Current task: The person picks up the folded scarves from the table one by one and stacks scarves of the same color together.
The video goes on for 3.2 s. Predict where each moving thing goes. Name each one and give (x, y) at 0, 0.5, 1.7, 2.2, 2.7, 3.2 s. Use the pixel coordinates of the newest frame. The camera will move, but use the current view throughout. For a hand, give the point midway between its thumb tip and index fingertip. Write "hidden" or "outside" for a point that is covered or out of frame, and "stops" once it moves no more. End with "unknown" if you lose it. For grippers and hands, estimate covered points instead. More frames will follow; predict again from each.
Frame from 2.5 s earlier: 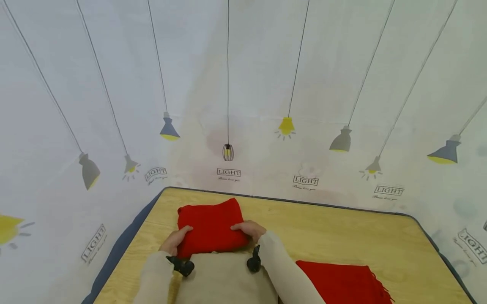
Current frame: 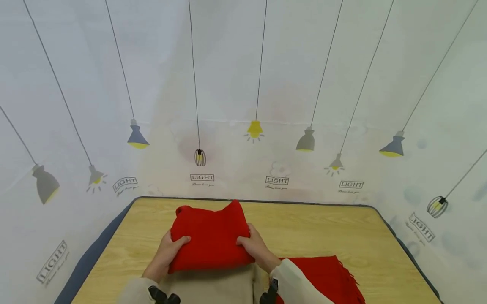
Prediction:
folded red scarf: (212, 238) (238, 240) (316, 272) (321, 282) stops
left hand: (190, 227) (217, 230) (284, 259) (284, 276) (285, 278) (280, 271)
right hand: (239, 229) (266, 233) (343, 267) (352, 284) (349, 286) unknown

